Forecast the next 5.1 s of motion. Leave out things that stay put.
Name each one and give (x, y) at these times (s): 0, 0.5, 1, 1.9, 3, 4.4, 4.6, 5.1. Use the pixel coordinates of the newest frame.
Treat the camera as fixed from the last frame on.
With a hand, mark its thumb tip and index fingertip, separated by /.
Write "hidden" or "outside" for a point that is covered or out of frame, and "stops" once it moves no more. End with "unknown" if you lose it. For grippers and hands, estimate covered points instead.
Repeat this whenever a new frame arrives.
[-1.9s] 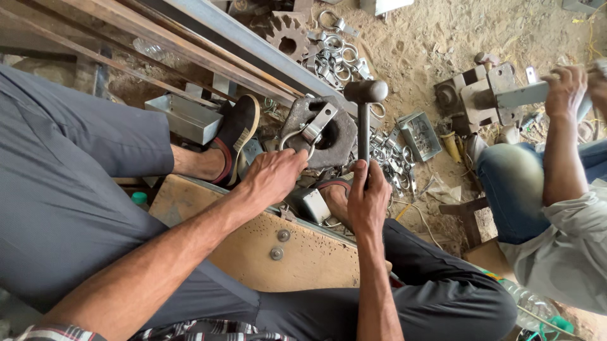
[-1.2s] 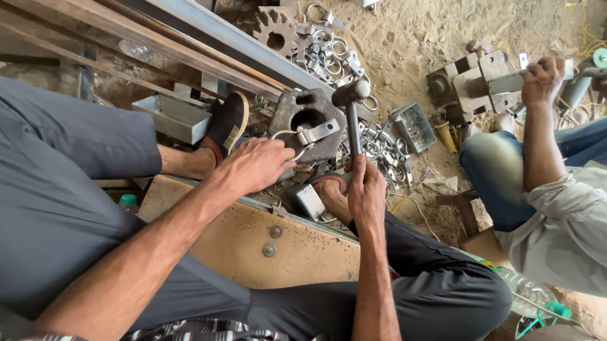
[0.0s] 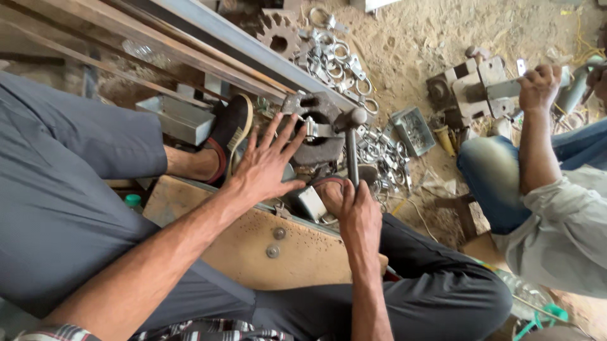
metal hammer: (352, 148) (379, 135) (351, 147) (363, 144) (344, 139) (321, 148) (325, 158) (333, 166)
left hand: (303, 187)/(303, 124) (298, 190)/(304, 125) (286, 176)/(300, 132) (276, 130)/(284, 113) (300, 153)/(298, 116) (299, 110)/(291, 85) (321, 136)/(315, 102) (347, 142)/(346, 142)
right hand: (347, 182)/(351, 190) (365, 172)/(363, 185) (355, 179)/(348, 195) (361, 175)/(349, 192) (345, 171)/(345, 188) (323, 175)/(326, 191) (320, 178)/(328, 186) (381, 166)/(350, 173)

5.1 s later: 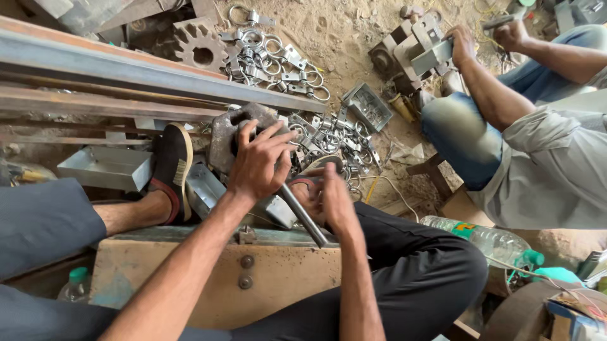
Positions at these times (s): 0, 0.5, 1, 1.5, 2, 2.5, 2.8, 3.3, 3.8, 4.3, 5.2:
metal hammer: (278, 183) (281, 172) (287, 160) (287, 177) (274, 198) (274, 198) (274, 198) (274, 198) (274, 170) (309, 134) (305, 133)
long metal strap with ring: hidden hidden hidden (354, 125) (300, 144) (270, 175) (273, 175) (206, 162) (224, 151) (236, 157) (241, 157)
left hand: (289, 151)/(291, 149) (289, 155)/(294, 143) (291, 152)/(295, 138) (294, 150)/(296, 143) (254, 215)/(250, 195) (217, 180)/(178, 135) (197, 164)/(184, 135) (239, 196)/(242, 160) (227, 196)/(206, 158) (228, 201)/(216, 156) (228, 202)/(221, 161)
right hand: (331, 165)/(306, 178) (332, 157)/(333, 155) (333, 144)/(348, 137) (365, 120)/(361, 113) (367, 158)/(352, 148) (347, 168)/(329, 162) (356, 171)/(339, 165) (265, 180)/(249, 165) (284, 194)/(285, 178) (316, 165)/(313, 161) (326, 164)/(311, 180)

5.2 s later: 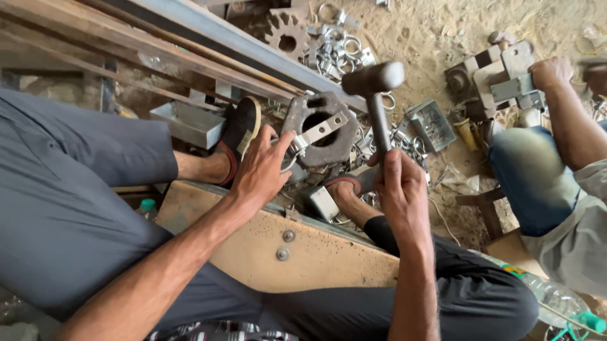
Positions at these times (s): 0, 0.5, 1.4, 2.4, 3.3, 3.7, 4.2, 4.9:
metal hammer: (379, 123) (355, 146) (370, 131) (375, 128) (362, 131) (368, 126) (347, 134) (347, 136)
left hand: (286, 177)/(289, 138) (281, 175)/(283, 142) (287, 174)/(277, 138) (276, 153)/(270, 142) (281, 145)/(274, 150) (291, 164)/(272, 135) (290, 166)/(271, 127) (289, 163)/(273, 138)
right hand: (393, 156)/(373, 170) (372, 164)/(363, 190) (378, 161)/(368, 180) (382, 155)/(368, 179) (366, 156)/(364, 182) (381, 153)/(365, 177) (364, 154)/(359, 181) (363, 152)/(360, 180)

